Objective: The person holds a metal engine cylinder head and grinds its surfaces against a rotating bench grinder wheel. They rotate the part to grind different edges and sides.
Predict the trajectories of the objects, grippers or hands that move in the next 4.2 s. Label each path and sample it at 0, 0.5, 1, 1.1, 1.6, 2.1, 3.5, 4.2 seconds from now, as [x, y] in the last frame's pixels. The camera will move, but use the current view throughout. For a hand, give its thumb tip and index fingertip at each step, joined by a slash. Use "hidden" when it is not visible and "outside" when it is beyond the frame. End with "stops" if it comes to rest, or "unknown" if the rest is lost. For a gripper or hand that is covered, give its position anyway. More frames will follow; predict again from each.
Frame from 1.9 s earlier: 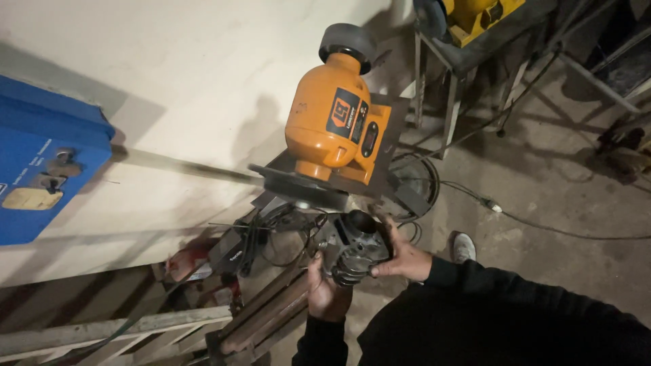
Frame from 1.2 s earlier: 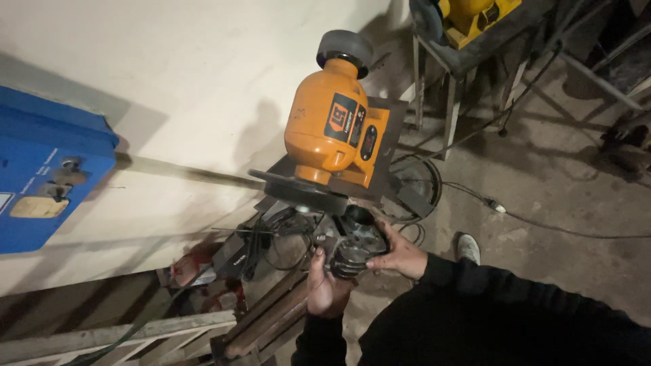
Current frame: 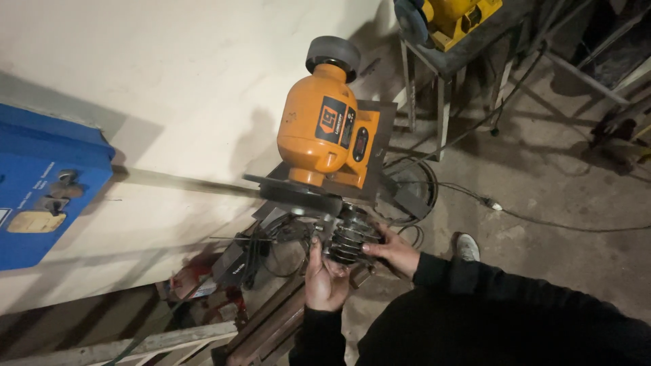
finned metal engine cylinder: [350, 235] [352, 238] [344, 232] [343, 235] [344, 232] [336, 231] [349, 248] [341, 241]
left hand: [313, 240]/[333, 231] [317, 245]/[333, 248] [309, 243]/[328, 241] [307, 241]/[327, 232] [312, 235]/[333, 227] [306, 239]/[324, 233] [327, 273]/[339, 258] [308, 253]/[329, 233]
right hand: [364, 247]/[366, 223] [368, 245]/[371, 230] [359, 242]/[359, 221] [357, 239]/[354, 222] [361, 236]/[360, 215] [353, 233]/[355, 214] [372, 248]/[367, 225] [361, 256]/[368, 222]

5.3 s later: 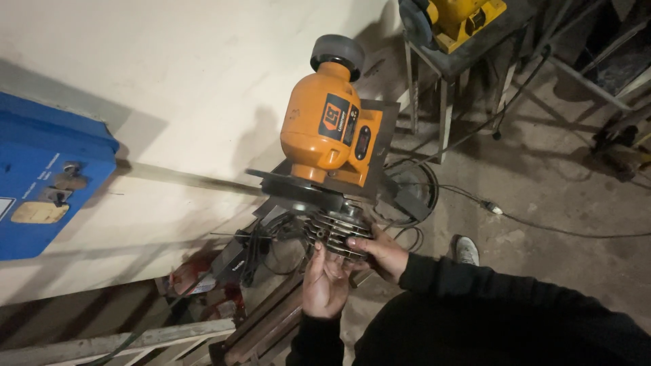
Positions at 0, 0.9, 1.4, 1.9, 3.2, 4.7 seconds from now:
left hand: [316, 244]/[338, 231] [310, 241]/[327, 238] [323, 251]/[343, 235] [317, 241]/[328, 236] [315, 253]/[331, 241] [344, 249]/[348, 235]
right hand: [351, 240]/[350, 217] [339, 230]/[333, 240] [352, 243]/[347, 226] [338, 233]/[337, 231] [355, 246]/[347, 244] [373, 237]/[353, 235]

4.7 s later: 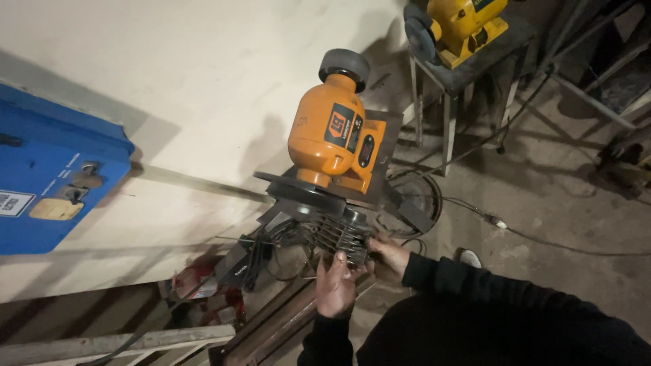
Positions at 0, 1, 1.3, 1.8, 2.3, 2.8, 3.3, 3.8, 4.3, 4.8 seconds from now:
finned metal engine cylinder: [343, 237] [341, 239] [342, 237] [339, 236] [333, 234] [339, 235] [341, 240] [334, 236] [339, 264] [335, 275]
left hand: [340, 252]/[345, 239] [332, 256]/[340, 239] [329, 253]/[338, 238] [319, 249]/[334, 237] [309, 244]/[328, 235] [322, 246]/[337, 235] [330, 258]/[333, 237] [310, 246]/[328, 237] [342, 297]/[341, 273] [343, 316]/[335, 285]
right hand: [370, 241]/[351, 240] [369, 249]/[350, 244] [365, 243]/[351, 239] [355, 242]/[349, 230] [342, 236]/[334, 240] [358, 240]/[343, 241] [365, 251]/[350, 235] [345, 240]/[339, 235] [363, 290]/[369, 227] [360, 302]/[352, 229]

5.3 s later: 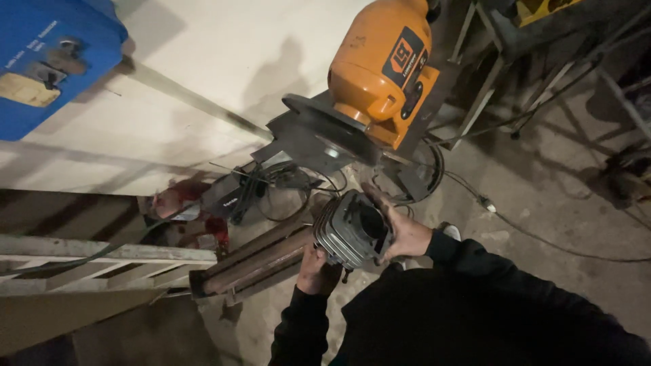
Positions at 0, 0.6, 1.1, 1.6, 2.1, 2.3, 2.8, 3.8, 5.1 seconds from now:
finned metal engine cylinder: [353, 232] [354, 206] [358, 192] [351, 188] [354, 201] [348, 212] [351, 225] [357, 223] [359, 204]
left hand: [326, 248]/[330, 245] [372, 242]/[354, 209] [367, 216]/[361, 196] [347, 201]/[347, 188] [354, 224]/[352, 209] [338, 234]/[344, 225] [321, 251]/[339, 232] [324, 239]/[340, 218] [346, 227]/[343, 212]
right hand: [381, 255]/[379, 194] [381, 219]/[378, 198] [378, 204]/[367, 202] [365, 189]/[356, 198] [368, 207]/[372, 184] [368, 221]/[369, 189] [380, 264]/[371, 188] [379, 266]/[383, 186] [397, 211]/[373, 203]

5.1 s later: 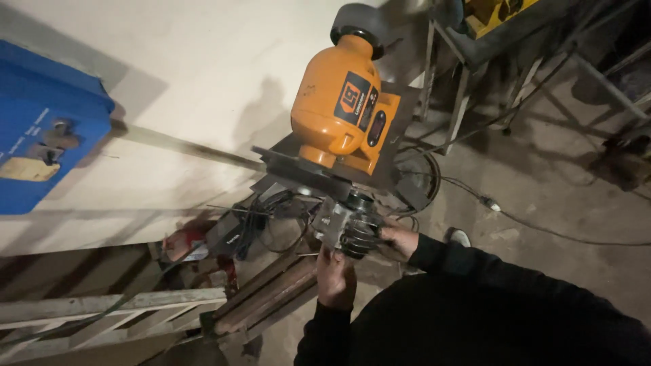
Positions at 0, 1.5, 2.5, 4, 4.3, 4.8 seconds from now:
finned metal engine cylinder: [347, 225] [329, 217] [361, 240] [354, 257] [353, 240] [352, 227]
left hand: [336, 249]/[334, 233] [307, 233]/[320, 217] [337, 258]/[338, 242] [337, 280]/[331, 257] [351, 269]/[351, 252] [344, 243]/[362, 223]
right hand: [383, 227]/[362, 220] [342, 208]/[329, 212] [386, 246]/[385, 216] [377, 293]/[366, 215] [382, 253]/[379, 216] [378, 227]/[368, 210]

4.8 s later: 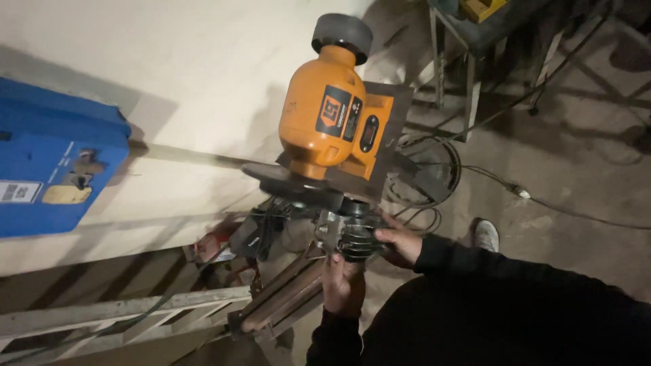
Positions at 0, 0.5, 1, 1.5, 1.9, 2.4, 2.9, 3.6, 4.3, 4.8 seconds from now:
finned metal engine cylinder: [349, 231] [340, 233] [341, 230] [333, 225] [341, 232] [350, 259] [347, 247] [347, 240] [338, 230] [347, 251]
left hand: [333, 250]/[353, 229] [323, 249]/[339, 239] [312, 241]/[339, 225] [306, 237]/[335, 218] [321, 245]/[348, 235] [343, 286]/[341, 262] [356, 275]/[341, 254] [331, 259]/[345, 239] [315, 240]/[345, 229] [337, 269]/[347, 257]
right hand: [377, 229]/[371, 209] [365, 235]/[363, 213] [359, 230]/[359, 212] [351, 226]/[344, 210] [365, 235]/[363, 214] [382, 281]/[362, 219] [368, 268]/[365, 216] [373, 258]/[362, 223] [361, 238]/[363, 217] [370, 273]/[365, 220]

